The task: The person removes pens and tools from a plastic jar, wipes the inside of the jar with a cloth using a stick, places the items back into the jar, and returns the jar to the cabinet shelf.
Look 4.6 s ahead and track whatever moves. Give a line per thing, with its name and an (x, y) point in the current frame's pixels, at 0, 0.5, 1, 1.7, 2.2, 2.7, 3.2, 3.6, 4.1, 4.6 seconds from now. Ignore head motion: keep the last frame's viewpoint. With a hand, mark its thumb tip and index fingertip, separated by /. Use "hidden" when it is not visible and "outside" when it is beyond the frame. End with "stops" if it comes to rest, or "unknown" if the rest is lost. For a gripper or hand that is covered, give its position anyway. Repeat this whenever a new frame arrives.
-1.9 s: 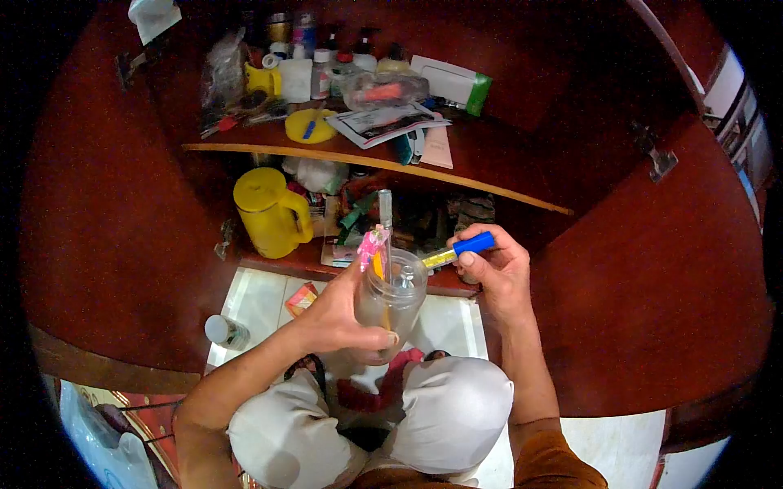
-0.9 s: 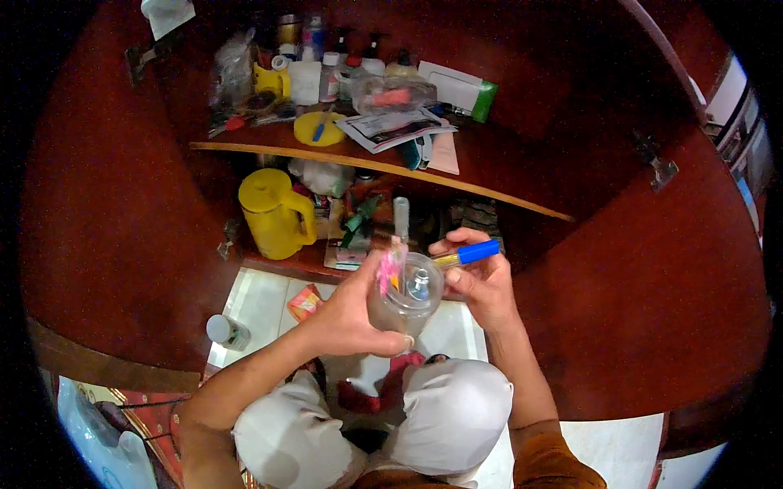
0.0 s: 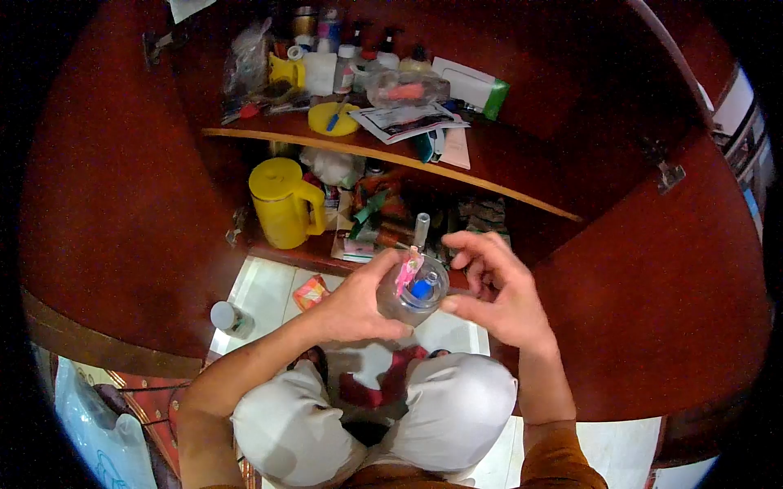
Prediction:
clear plastic jar: (412, 290) (425, 277) (529, 216) (564, 131) (564, 126) (562, 126) (560, 127) (565, 123) stops
thermometer in blue-capped case: (418, 292) (426, 276) (540, 213) (566, 121) (567, 115) (567, 116) (564, 116) (569, 112) stops
left hand: (408, 331)/(408, 257) (418, 320)/(404, 244) (437, 297)/(431, 230) (537, 228)/(541, 189) (517, 190)/(519, 163) (513, 196)/(517, 168) (508, 202)/(509, 176) (489, 184)/(496, 161) (398, 171)/(399, 132) (391, 150)/(390, 113)
right hand: (446, 303)/(451, 245) (412, 326)/(423, 262) (494, 254)/(518, 213) (546, 133)/(563, 141) (541, 142)/(552, 141) (538, 150)/(546, 143) (538, 153)/(543, 146) (522, 140)/(526, 128) (431, 95)/(441, 79) (424, 99)/(428, 85)

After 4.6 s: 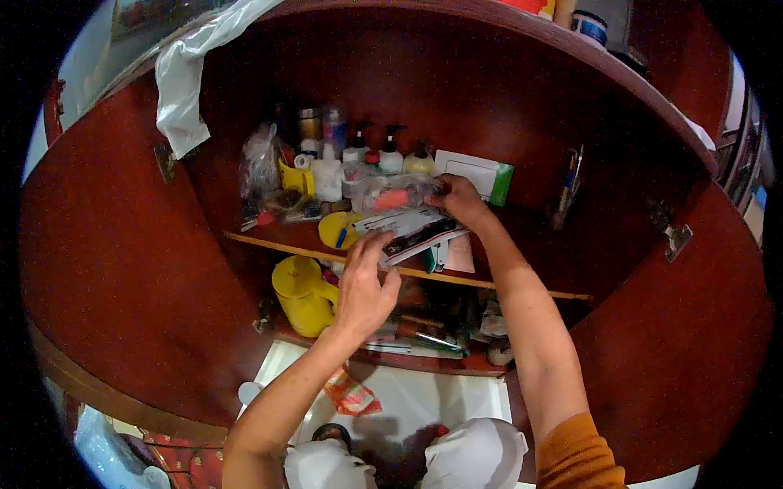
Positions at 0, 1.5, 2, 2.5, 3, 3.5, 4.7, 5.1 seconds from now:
plastic bag with red-labelled pack: (398, 194) (451, 269) (445, 281) (446, 295) (453, 268) (505, 239) (539, 194) (542, 193)
left hand: (391, 269)/(387, 234) (424, 289)/(409, 258) (413, 278)/(414, 276) (403, 286)/(420, 282) (410, 286)/(410, 262) (451, 324)/(439, 286) (471, 347)/(469, 323) (470, 346)/(471, 331)
right hand: (429, 199)/(432, 182) (509, 261)/(509, 255) (523, 258)/(506, 253) (522, 276)/(515, 258) (481, 284)/(477, 266) (501, 257)/(519, 232) (519, 213)/(525, 198) (526, 210)/(533, 197)

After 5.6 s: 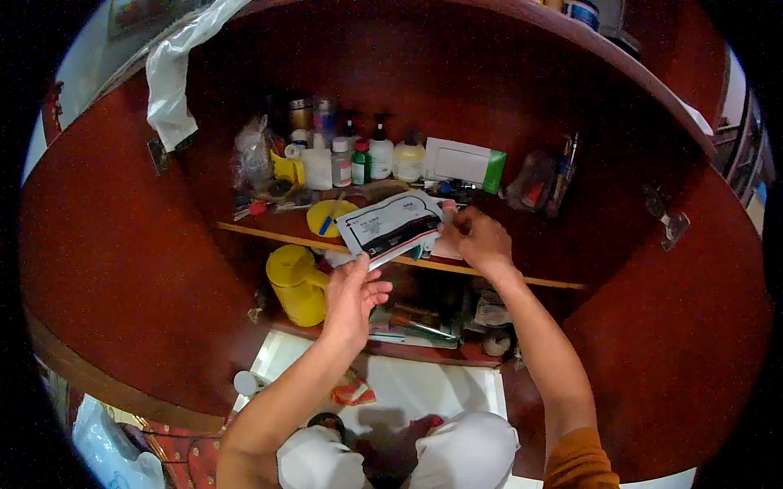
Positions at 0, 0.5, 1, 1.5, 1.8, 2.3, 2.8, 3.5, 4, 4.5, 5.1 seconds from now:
flat white printed packets: (393, 227) (404, 235) (537, 278) (573, 255) (558, 251) stops
pink tube: (447, 232) (447, 232) (447, 232) (447, 232) (447, 232) (447, 232) (448, 227) (569, 245) (571, 241) (572, 239) (570, 245)
teal and white stapler: (421, 249) (421, 249) (421, 249) (421, 249) (421, 249) (421, 249) (426, 224) (448, 220) (533, 242) (546, 231) (547, 238)
left hand: (361, 255)/(364, 264) (392, 271)/(400, 259) (494, 328)/(517, 315) (532, 315)/(546, 285) (537, 309)/(542, 278) (514, 289)/(512, 277) (432, 238)/(409, 219) (449, 237)/(442, 221) (532, 262)/(528, 238) (553, 268)/(557, 257) (332, 239)/(317, 215)
right hand: (448, 220)/(457, 221) (476, 239)/(454, 241) (556, 281)/(539, 269) (588, 274)/(589, 260) (561, 278)/(568, 257) (540, 251)/(551, 236) (447, 251)/(468, 237) (570, 249)/(580, 238) (566, 264)/(573, 243) (565, 274)/(568, 261) (447, 256)/(451, 250)

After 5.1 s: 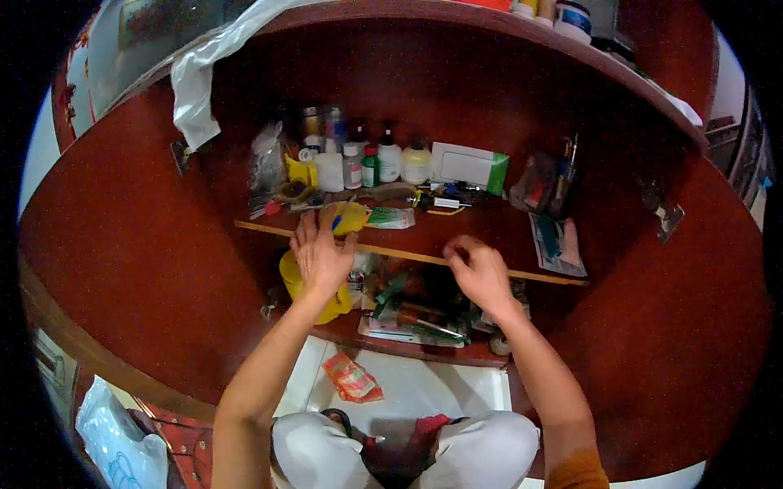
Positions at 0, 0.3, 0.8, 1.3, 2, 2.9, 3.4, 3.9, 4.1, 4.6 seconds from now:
green and white sachet: (390, 218) (396, 213) (467, 222) (552, 209) stops
thermometer in blue-capped case: (339, 218) (348, 224) (366, 226) (400, 225) (446, 251) (437, 253) (520, 211) (591, 151) (582, 154) (571, 159)
round yellow lid: (344, 218) (347, 217) (370, 217) (428, 231) stops
left hand: (344, 236)/(330, 213) (346, 244)/(335, 224) (371, 239)/(365, 219) (394, 239)/(392, 226) (410, 246)/(415, 236) (434, 251)/(425, 232) (471, 260)/(470, 240) (490, 255)/(497, 239) stops
right hand: (450, 250)/(454, 246) (411, 222)/(423, 226) (494, 226)/(494, 229) (564, 218)/(565, 216) (482, 256)/(482, 247) (456, 281)/(459, 265) (522, 216)/(541, 184) (592, 151)/(611, 135) (587, 150)/(603, 132) (572, 157)/(583, 135)

